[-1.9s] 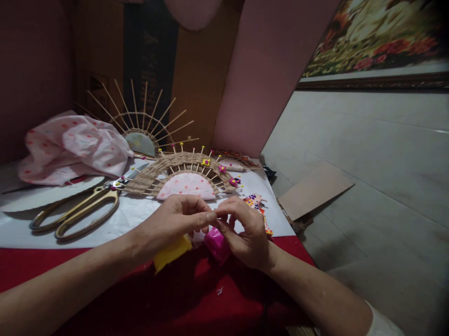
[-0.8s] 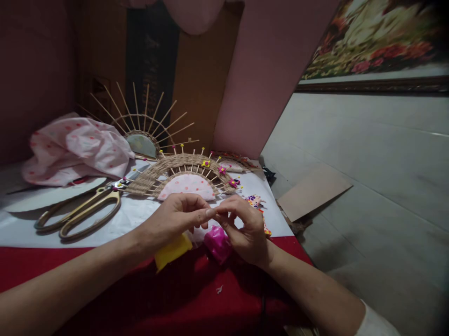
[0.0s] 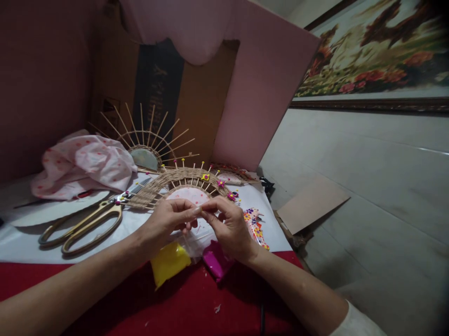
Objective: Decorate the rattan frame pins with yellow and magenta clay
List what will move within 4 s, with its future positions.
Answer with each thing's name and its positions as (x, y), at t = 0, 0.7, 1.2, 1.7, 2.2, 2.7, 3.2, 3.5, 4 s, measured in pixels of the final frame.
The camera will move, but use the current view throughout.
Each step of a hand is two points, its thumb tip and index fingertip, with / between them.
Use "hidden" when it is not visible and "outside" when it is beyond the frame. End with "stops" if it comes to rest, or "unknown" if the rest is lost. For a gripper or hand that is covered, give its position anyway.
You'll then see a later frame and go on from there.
left hand: (204, 210)/(198, 218) (203, 206)/(201, 223) (205, 209)/(199, 224) (207, 215)/(200, 227) (208, 216)/(200, 228) (207, 215)/(199, 226) (206, 218)/(204, 221) stops
right hand: (202, 212)/(200, 213) (203, 217)/(204, 218) (207, 216)/(204, 219) (206, 219)/(204, 219) (204, 222)/(203, 220) (205, 220)/(204, 221) (207, 217)/(206, 219) stops

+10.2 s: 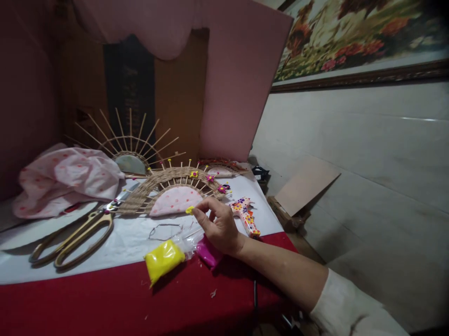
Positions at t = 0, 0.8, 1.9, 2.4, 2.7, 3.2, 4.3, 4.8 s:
right hand: (195, 210)/(196, 215) (196, 208)/(197, 212) (193, 211)/(192, 215) (192, 215)/(191, 218) (194, 212)/(191, 214) (194, 212)/(195, 220) (189, 218)/(191, 215) (189, 213)/(189, 206)

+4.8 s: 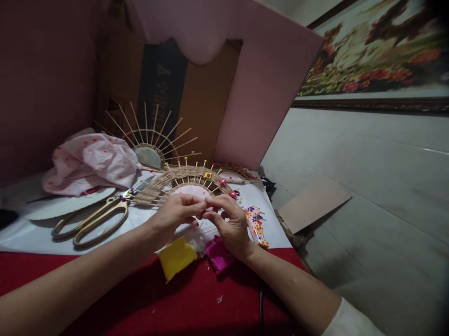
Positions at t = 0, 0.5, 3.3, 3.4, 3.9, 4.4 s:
small piece of yellow clay: hidden hidden (210, 208) (208, 209) (203, 216) hidden
left hand: (211, 202)/(210, 210) (205, 185)/(201, 196) (203, 195)/(197, 204) (207, 202)/(201, 212) (206, 218)/(198, 208) (207, 213)/(198, 219)
right hand: (205, 211)/(205, 204) (213, 206)/(208, 199) (207, 210)/(210, 211) (205, 212)/(209, 212) (201, 219)/(201, 212) (203, 217)/(203, 214)

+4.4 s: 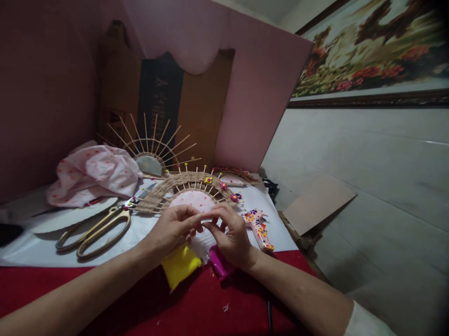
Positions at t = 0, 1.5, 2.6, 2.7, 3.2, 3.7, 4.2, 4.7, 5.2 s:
left hand: (209, 218)/(200, 225) (205, 213)/(196, 218) (203, 206)/(202, 218) (206, 216)/(203, 212) stops

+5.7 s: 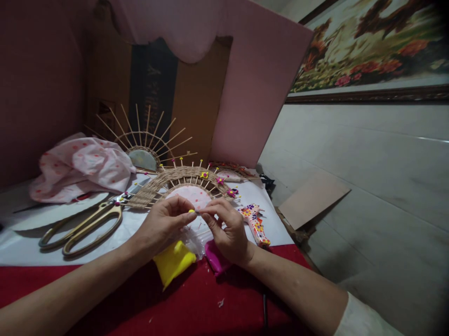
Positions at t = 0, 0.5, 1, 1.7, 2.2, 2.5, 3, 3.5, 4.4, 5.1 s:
left hand: (200, 214)/(193, 214) (200, 213)/(195, 215) (201, 214)/(195, 213) (197, 217)/(201, 220) (193, 221)/(199, 223) (192, 221)/(198, 223) (189, 212)/(192, 216) (192, 210)/(194, 217) (192, 215)/(192, 221) (192, 215)/(193, 221)
right hand: (205, 215)/(199, 215) (204, 215)/(199, 215) (201, 218)/(207, 223) (204, 215)/(202, 219) (200, 220)/(199, 225) (199, 223)/(197, 226) (197, 227)/(202, 225) (198, 221)/(201, 225) stops

